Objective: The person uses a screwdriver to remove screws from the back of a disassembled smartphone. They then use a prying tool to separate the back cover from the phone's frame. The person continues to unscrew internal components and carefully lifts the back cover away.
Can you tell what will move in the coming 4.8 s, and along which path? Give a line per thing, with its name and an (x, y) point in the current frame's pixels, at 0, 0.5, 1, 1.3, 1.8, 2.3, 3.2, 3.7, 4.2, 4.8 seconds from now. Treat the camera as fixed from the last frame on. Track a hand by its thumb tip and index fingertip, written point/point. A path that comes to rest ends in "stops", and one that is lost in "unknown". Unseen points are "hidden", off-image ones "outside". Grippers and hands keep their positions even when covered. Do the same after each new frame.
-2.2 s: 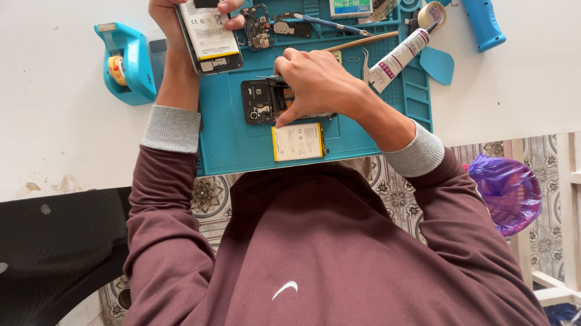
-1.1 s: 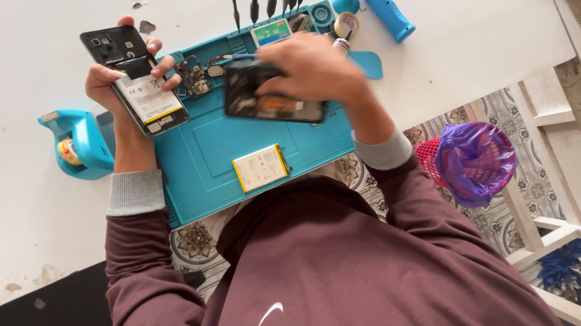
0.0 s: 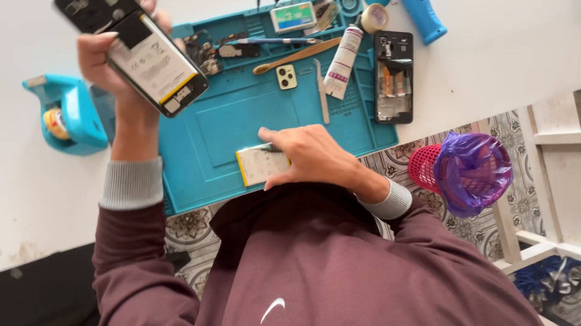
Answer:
black opened smartphone with battery installed: (134, 47) (169, 98) (230, 128) (230, 130) (236, 134) (241, 135) (234, 133) stops
loose white battery with yellow edges: (263, 164) (323, 132) (407, 46) (393, 54) stops
black precision screwdriver: (272, 148) (338, 119) (437, 44) (447, 48) (399, 14) (279, 74) (277, 70) (271, 44) (292, 46) (304, 48)
wooden toothbrush: (297, 56) (297, 56) (297, 56) (297, 56) (297, 56) (297, 56) (297, 56) (297, 56) (297, 56) (270, 62)
left hand: (105, 31)/(135, 18) (148, 94)/(111, 66) (232, 139)/(179, 103) (238, 154)/(179, 111) (230, 168)/(190, 114) (264, 163)/(268, 126) (179, 75)/(161, 71) (203, 92)/(177, 104) (205, 95)/(186, 102) (209, 93)/(199, 92)
right hand: (272, 182)/(269, 135) (323, 126)/(337, 126) (422, 37)/(419, 58) (433, 45)/(450, 42) (388, 32)/(396, 4) (273, 84)/(264, 66) (275, 81)/(271, 65) (277, 60)/(282, 49) (300, 55)/(301, 39) (309, 50)/(307, 43)

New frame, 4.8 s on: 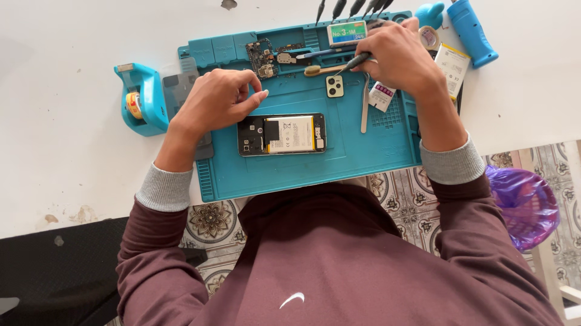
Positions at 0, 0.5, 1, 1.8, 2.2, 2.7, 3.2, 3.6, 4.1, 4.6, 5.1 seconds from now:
black precision screwdriver: (355, 62) (329, 69) (312, 64) (287, 101) (288, 96) (289, 111) (295, 92) (297, 94) (296, 118) (321, 77) (293, 105)
wooden toothbrush: (330, 69) (303, 67) (289, 84) (264, 125) (260, 120) (253, 140) (257, 117) (259, 119) (268, 148) (284, 105) (279, 140)
left hand: (264, 95)/(255, 93) (270, 109)/(269, 61) (266, 91)/(263, 81) (253, 65)/(255, 73) (256, 69)/(256, 75) (258, 71)/(258, 74) (259, 76)/(257, 78) (260, 77)/(256, 79) (260, 77)/(256, 78) (272, 148)/(265, 106) (271, 106)/(268, 99)
right hand: (360, 65)/(358, 58) (333, 75)/(335, 71) (312, 79)/(324, 81) (285, 111)/(304, 112) (282, 112)/(302, 113) (282, 117)/(300, 118) (288, 107)/(308, 110) (290, 111)/(308, 116) (293, 123)/(312, 123) (308, 84)/(335, 93) (296, 136)/(308, 109)

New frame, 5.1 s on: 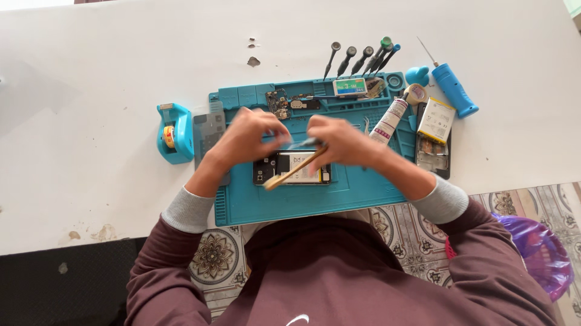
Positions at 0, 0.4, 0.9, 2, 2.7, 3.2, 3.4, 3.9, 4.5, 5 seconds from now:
black opened smartphone with battery installed: (291, 168) (287, 166) (308, 149) (293, 117) (294, 127) stops
black precision screwdriver: (306, 143) (305, 183) (313, 143) (325, 112) (328, 111) (316, 118) (322, 106) (318, 134) (318, 140) (322, 134)
wooden toothbrush: (296, 168) (286, 183) (289, 145) (299, 104) (302, 101) (294, 127) (297, 111) (292, 147) (292, 160) (294, 154)
left hand: (288, 143)/(285, 137) (274, 113)/(270, 116) (270, 111)/(272, 112) (289, 112)/(303, 100) (270, 100)/(307, 106) (261, 94)/(303, 102) stops
right hand: (308, 171)/(319, 148) (306, 190)/(308, 169) (306, 158)/(320, 152) (313, 119)/(322, 126) (313, 118)/(321, 128) (312, 122)/(321, 126) (314, 119)/(327, 125) (310, 141)/(328, 141) (312, 153)/(329, 147) (313, 146)/(339, 137)

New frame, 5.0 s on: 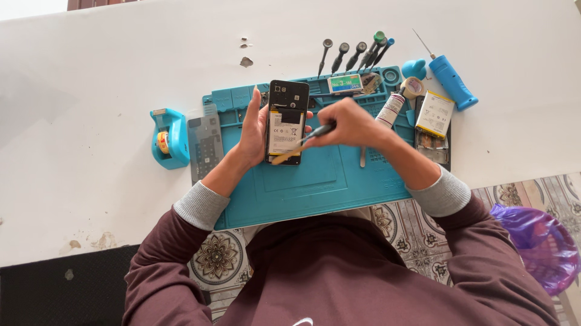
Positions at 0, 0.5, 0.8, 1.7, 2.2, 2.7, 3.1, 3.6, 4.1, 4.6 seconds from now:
black opened smartphone with battery installed: (287, 123) (273, 115) (273, 116) (273, 117) (273, 118) (273, 117) (273, 118) (277, 122) stops
black precision screwdriver: (318, 132) (322, 129) (311, 137) (311, 135) (320, 124) (321, 119) (331, 107) (326, 120) (321, 133) (323, 129)
wooden toothbrush: (290, 154) (291, 145) (283, 151) (286, 152) (290, 134) (290, 128) (302, 109) (298, 128) (298, 149) (299, 145)
left hand: (255, 93)/(298, 98) (237, 92)/(289, 93) (245, 89)/(291, 95) (252, 91)/(290, 94) (254, 91)/(291, 95) (255, 91)/(290, 95) (257, 92)/(292, 96) (262, 95)/(297, 101) stops
right hand: (310, 145)/(335, 135) (310, 141)/(342, 126) (302, 147)/(331, 134) (306, 136)/(319, 126) (307, 123)/(328, 120) (307, 120)/(329, 118) (319, 100)/(330, 101) (320, 116)/(322, 115) (312, 132)/(318, 129) (316, 127)/(320, 123)

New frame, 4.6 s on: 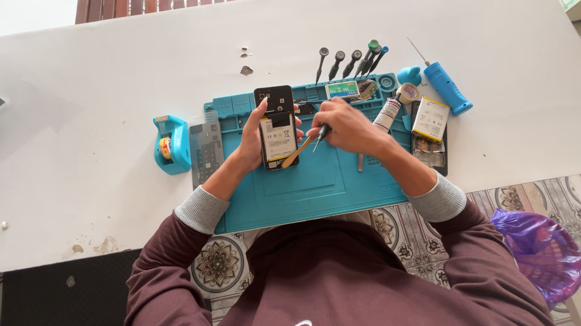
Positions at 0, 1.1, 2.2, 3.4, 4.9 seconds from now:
black precision screwdriver: (321, 135) (331, 122) (323, 135) (324, 137) (312, 138)
wooden toothbrush: (299, 151) (309, 137) (302, 153) (304, 155) (290, 153)
right hand: (315, 134)/(319, 130) (325, 124)/(326, 121) (316, 136)/(320, 133) (315, 137)/(322, 134) (309, 137)/(316, 133)

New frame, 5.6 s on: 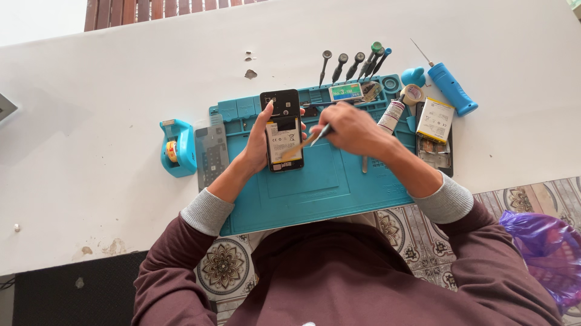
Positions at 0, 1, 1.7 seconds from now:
black opened smartphone with battery installed: (282, 131) (290, 141) (291, 143)
black precision screwdriver: (321, 134) (337, 104) (327, 113)
wooden toothbrush: (300, 147) (307, 103) (296, 109)
right hand: (315, 130)/(327, 127) (325, 105)/(341, 112) (314, 114)/(332, 123)

